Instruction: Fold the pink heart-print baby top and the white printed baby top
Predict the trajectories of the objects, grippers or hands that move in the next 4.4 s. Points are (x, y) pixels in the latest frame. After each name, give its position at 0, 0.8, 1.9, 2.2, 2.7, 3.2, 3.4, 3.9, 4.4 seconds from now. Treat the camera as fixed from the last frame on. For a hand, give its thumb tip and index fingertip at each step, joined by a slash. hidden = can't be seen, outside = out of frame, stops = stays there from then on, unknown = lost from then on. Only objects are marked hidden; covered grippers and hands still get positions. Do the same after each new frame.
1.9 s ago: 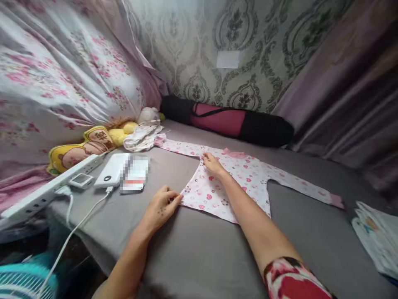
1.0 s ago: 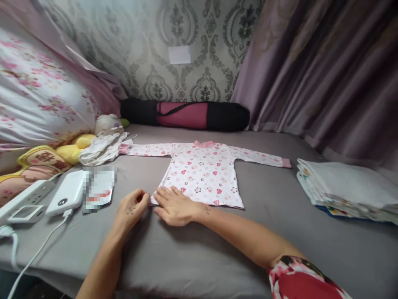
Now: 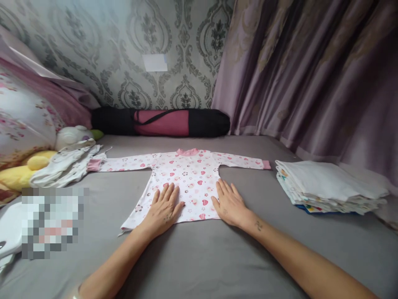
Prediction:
left hand: (183, 203)/(178, 188) (175, 203)/(171, 187) (174, 199)/(166, 187) (176, 202)/(165, 187) (180, 206)/(167, 186) (145, 188)/(151, 186) (137, 186)/(143, 180) (164, 198)/(161, 186) (165, 200)/(161, 186)
right hand: (213, 196)/(218, 183) (206, 183)/(215, 172) (179, 167)/(180, 160) (164, 167)/(163, 161) (166, 159)/(166, 153) (149, 183)/(153, 171) (140, 206)/(145, 189) (180, 204)/(181, 188) (197, 192)/(203, 181)

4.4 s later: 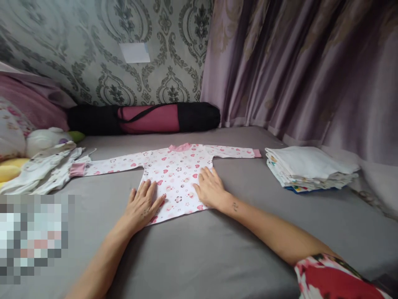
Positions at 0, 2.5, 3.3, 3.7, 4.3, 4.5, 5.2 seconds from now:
pink heart-print baby top: (178, 179) (183, 181) (185, 179) (186, 177) (193, 170) (197, 167) (193, 171)
left hand: (161, 197)/(156, 184) (204, 145)/(208, 146) (206, 144)/(207, 144) (212, 148)/(210, 150) (217, 155)/(210, 147) (218, 156)/(211, 146) (211, 152)/(207, 144)
right hand: (193, 185)/(198, 174) (246, 149)/(248, 147) (255, 132)/(260, 135) (254, 127)/(259, 131) (240, 115)/(245, 117) (224, 116)/(229, 115) (226, 119)/(230, 118)

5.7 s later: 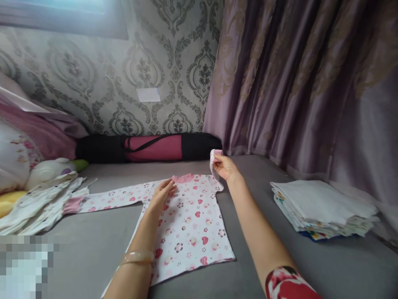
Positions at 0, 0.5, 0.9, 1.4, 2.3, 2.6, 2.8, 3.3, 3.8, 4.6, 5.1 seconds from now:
left hand: (173, 181)/(174, 180) (158, 178)/(168, 180) (166, 179)/(164, 182) (162, 181)/(162, 185) (168, 189)/(169, 190) (166, 189)/(170, 188) (167, 189)/(169, 185) (164, 187)/(167, 185) (150, 182)/(151, 179) (146, 184)/(148, 181) (151, 183)/(154, 180)
right hand: (212, 155)/(217, 154) (170, 168)/(171, 167) (178, 177)/(177, 176) (194, 181)/(200, 174) (197, 183)/(204, 175) (196, 182)/(203, 174) (187, 180)/(195, 172) (186, 182)/(194, 173) (166, 187)/(171, 178) (151, 189)/(156, 180) (161, 185)/(164, 177)

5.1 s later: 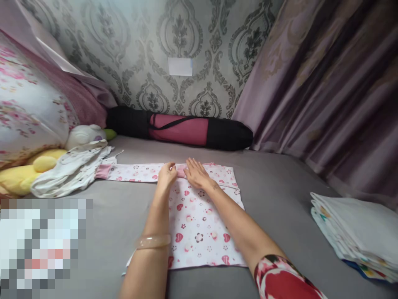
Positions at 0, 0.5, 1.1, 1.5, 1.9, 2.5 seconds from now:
left hand: (174, 166)/(176, 163) (182, 169)/(185, 169) (186, 174)/(186, 176) (186, 174)/(187, 172) (186, 175)/(189, 178) (166, 163)/(168, 159)
right hand: (184, 169)/(186, 161) (188, 173)/(190, 165) (203, 171)/(208, 164) (210, 165)/(212, 160) (220, 171)/(224, 164) (197, 169)/(200, 161)

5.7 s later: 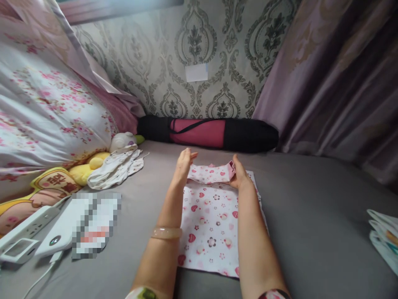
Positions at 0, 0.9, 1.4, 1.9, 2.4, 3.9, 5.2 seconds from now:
right hand: (234, 153)/(221, 165) (240, 175)/(237, 169) (240, 168)/(245, 162) (213, 168)/(221, 163) (215, 171)/(222, 164) (239, 178)/(242, 170) (215, 177)/(217, 168)

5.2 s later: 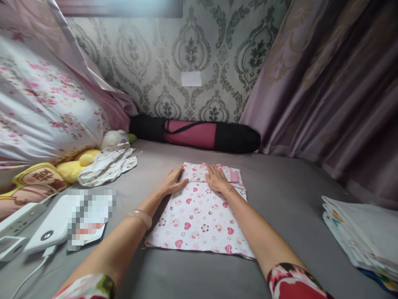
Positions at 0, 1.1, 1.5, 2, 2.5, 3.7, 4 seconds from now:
left hand: (187, 179)/(184, 167) (178, 173)/(181, 167) (180, 170)/(181, 165) (186, 176)/(188, 169) (187, 179)/(189, 172) (183, 177)/(181, 167) (190, 221)/(196, 206)
right hand: (207, 174)/(208, 166) (187, 172)/(190, 164) (179, 174)/(181, 165) (201, 172)/(204, 163) (213, 172)/(216, 163) (239, 226)/(231, 208) (253, 263)/(226, 249)

